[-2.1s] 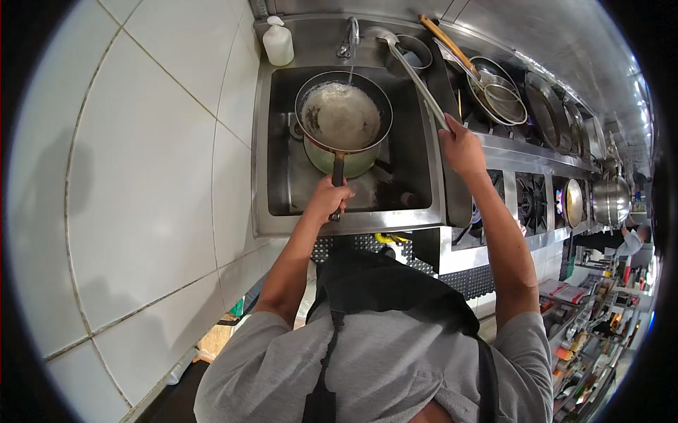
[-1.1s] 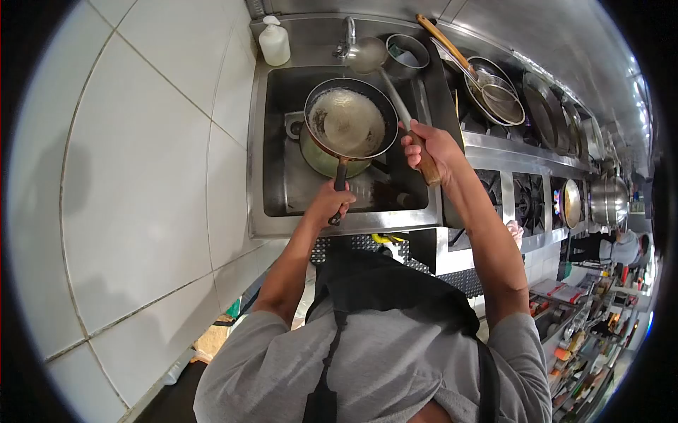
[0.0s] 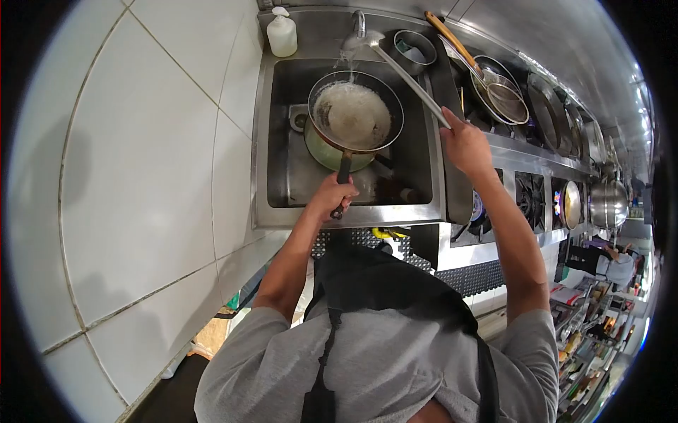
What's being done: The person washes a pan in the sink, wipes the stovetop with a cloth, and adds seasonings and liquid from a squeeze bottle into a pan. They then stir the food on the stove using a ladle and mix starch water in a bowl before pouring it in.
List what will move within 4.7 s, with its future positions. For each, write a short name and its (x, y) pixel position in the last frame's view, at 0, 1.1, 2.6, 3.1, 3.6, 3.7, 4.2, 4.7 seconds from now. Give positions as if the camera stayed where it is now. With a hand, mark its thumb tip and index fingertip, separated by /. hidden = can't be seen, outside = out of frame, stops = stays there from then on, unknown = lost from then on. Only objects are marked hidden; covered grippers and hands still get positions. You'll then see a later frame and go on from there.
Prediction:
black frying pan with red exterior: (356, 113) (453, 159) (490, 211) stops
steel ladle with wooden handle: (414, 85) (495, 258) (431, 363) (435, 355) (454, 358) (453, 363) (482, 355) (535, 289)
left hand: (357, 192)/(350, 184) (430, 263)/(427, 256) (472, 277)/(470, 269) (438, 271)/(435, 277) (454, 257)/(458, 259) stops
right hand: (445, 131)/(445, 109) (486, 338)/(481, 317) (421, 388)/(421, 387) (426, 383)/(428, 379) (446, 383)/(448, 379) (444, 384)/(446, 380) (477, 376)/(478, 371) (531, 329)/(536, 319)

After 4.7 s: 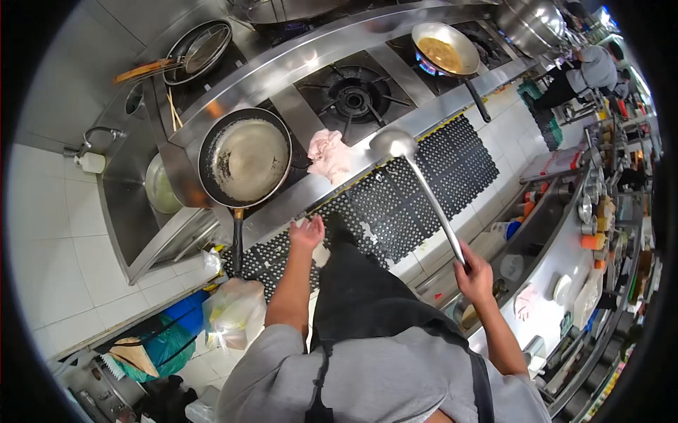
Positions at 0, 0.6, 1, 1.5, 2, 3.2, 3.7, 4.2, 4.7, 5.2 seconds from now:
steel ladle with wooden handle: (431, 198) (340, 120) (340, 120) (340, 120) (340, 120) (340, 120) (340, 120) (340, 120) (333, 118) (463, 25)
crumpled pink cloth: (329, 154) (324, 147) (351, 85) (405, 94) (333, 168) (322, 152) (334, 150) (334, 150) (334, 150) hidden
left hand: (291, 220)/(309, 215) (275, 274)/(278, 277) (292, 266)/(293, 266) (338, 266)/(335, 269) (311, 284)/(314, 285) (287, 298)/(291, 296) (321, 309)/(322, 312) (378, 220)/(376, 220) (379, 119)/(390, 129) (518, 88)/(514, 90)
right hand: (460, 266)/(462, 245) (332, 160)/(330, 138) (369, 80)/(363, 68) (414, 99)/(409, 89) (351, 173)/(336, 165) (336, 164)/(321, 150) (420, 211)/(415, 195) (466, 264)/(465, 265) (485, 211)/(483, 210) (553, 127)/(551, 120)

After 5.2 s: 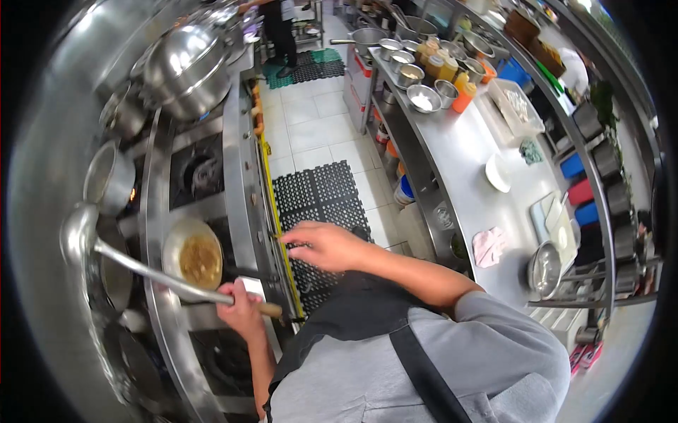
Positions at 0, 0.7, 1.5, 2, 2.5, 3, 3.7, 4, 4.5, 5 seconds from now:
steel ladle with wooden handle: (164, 279) (397, 196) (383, 159) (381, 111) (388, 102) (395, 94) (408, 73) (417, 89) (409, 110) (408, 110)
small metal spoon: hidden hidden (409, 36) (399, 32) (395, 42) (393, 47) (396, 24) (407, 52) (410, 51) (408, 58)
left hand: (239, 280)/(241, 289) (381, 90)/(380, 92) (406, 36)/(407, 36) (392, 28)/(394, 30) (390, 36)/(392, 40) (385, 38)/(387, 43) (389, 22)/(391, 25) (400, 49)/(403, 50) (404, 48)/(407, 49) (404, 52)/(405, 56)
right hand: (297, 254)/(288, 239) (399, 191)/(401, 199) (383, 119)/(379, 122) (377, 57)/(376, 63) (373, 45)/(376, 53) (376, 40)/(379, 49) (392, 32)/(394, 40) (395, 40)/(399, 50) (392, 53)/(395, 64) (393, 55)/(396, 65)

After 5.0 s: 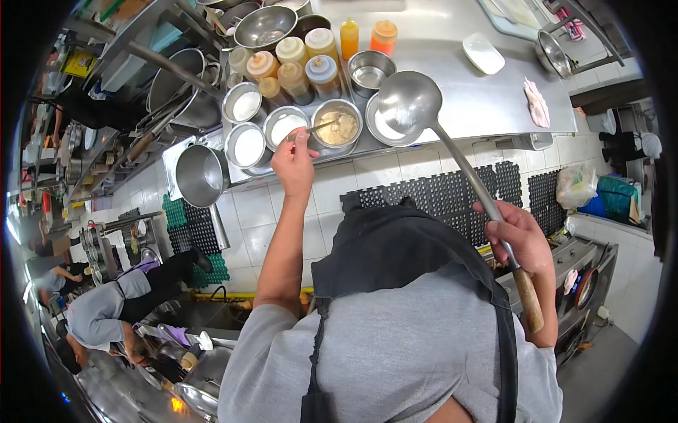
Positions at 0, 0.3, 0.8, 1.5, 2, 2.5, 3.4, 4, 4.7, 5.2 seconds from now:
steel ladle with wooden handle: (470, 176) (469, 176) (467, 177) (451, 179) (457, 178) (481, 188) (541, 242) (600, 282) (578, 297) (590, 292)
small metal spoon: (318, 127) (313, 129) (319, 125) (300, 120) (280, 129) hidden hidden hidden hidden hidden
squeeze bottle of dark sauce with grey cap: (324, 76) (324, 76) (324, 76) (324, 76) (324, 76) (327, 69) (441, 139) (559, 188) (606, 194) (611, 237)
left hand: (303, 133)/(305, 129) (294, 133)/(298, 131) (302, 129)/(306, 127) (267, 134)/(269, 129) (283, 109)/(267, 113) (339, 82)/(319, 52) (460, 183)/(458, 133) (566, 213)/(572, 193) (609, 208)/(612, 201) (612, 247)/(614, 243)
right hand: (492, 227)/(477, 211) (490, 226)/(476, 211) (489, 227)/(475, 211) (472, 219)/(457, 207) (480, 224)/(463, 209) (496, 242)/(482, 225) (540, 253)/(530, 244) (598, 285)/(597, 279) (578, 291)/(575, 293) (591, 288)/(589, 287)

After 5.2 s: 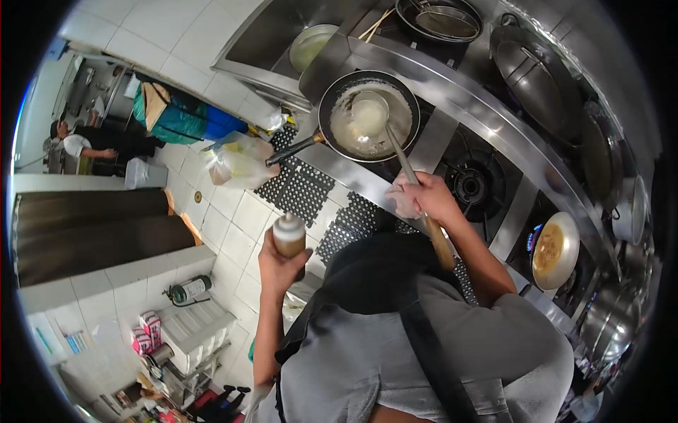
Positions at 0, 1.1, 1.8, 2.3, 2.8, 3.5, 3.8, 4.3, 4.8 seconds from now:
steel ladle with wooden handle: (406, 166) (393, 173) (390, 179) (384, 177) (399, 172) (417, 162) (420, 173) (423, 158) (379, 342)
squeeze bottle of dark sauce with grey cap: (289, 239) (317, 133) (313, 143) (285, 188) (263, 223) (313, 374) (348, 409) outside outside
left hand: (311, 250)/(286, 228) (307, 146)/(309, 126) (317, 158)/(313, 130) (298, 203)/(288, 177) (281, 235)/(267, 213) (328, 367)/(304, 363) (355, 404)/(335, 404) outside outside
right hand: (405, 184)/(402, 181) (392, 187)/(385, 183) (385, 195)/(383, 191) (384, 190)/(381, 191) (394, 185)/(395, 190) (412, 173)/(413, 168) (411, 171)/(412, 177) (426, 195)/(415, 182) (384, 343)/(365, 339)

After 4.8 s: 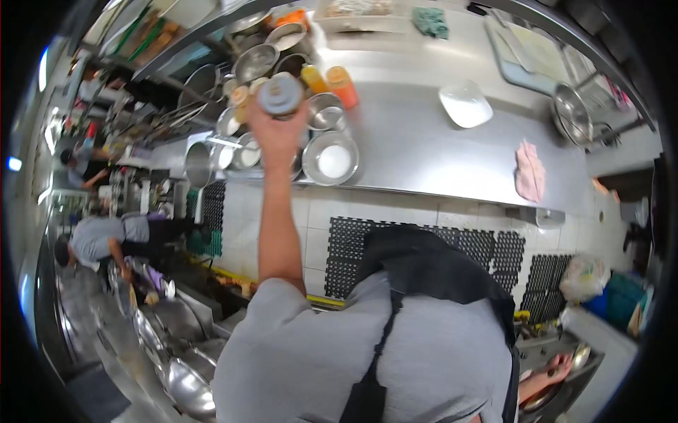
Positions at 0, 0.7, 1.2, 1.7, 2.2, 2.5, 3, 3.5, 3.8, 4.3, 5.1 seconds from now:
steel ladle with wooden handle: (569, 365) (555, 341) (544, 398) (535, 399) (542, 403) outside (430, 416) (431, 416) (430, 419) outside (423, 417)
crumpled pink cloth: (521, 380) (521, 380) (521, 380) (521, 380) (521, 380) (521, 380) (519, 381) (519, 378) (500, 420) outside (512, 390)
left hand: (310, 105)/(274, 85) (339, 97)/(334, 100) (496, 266)/(500, 265) (551, 239)/(550, 234) (556, 266)/(554, 263) (550, 343)/(548, 342) (521, 375)/(521, 382) (520, 385)/(522, 383) (503, 421)/(505, 422) (434, 422)/outside (511, 394)/(512, 401)
right hand: (564, 359)/(571, 352) (557, 345)/(558, 338) (547, 395)/(546, 393) (539, 398)/(539, 396) (544, 401)/(544, 397) outside (443, 410)/(432, 409) (443, 408)/(431, 410) (448, 410)/(435, 410) (455, 422)/(441, 422) (430, 411)/(422, 411)

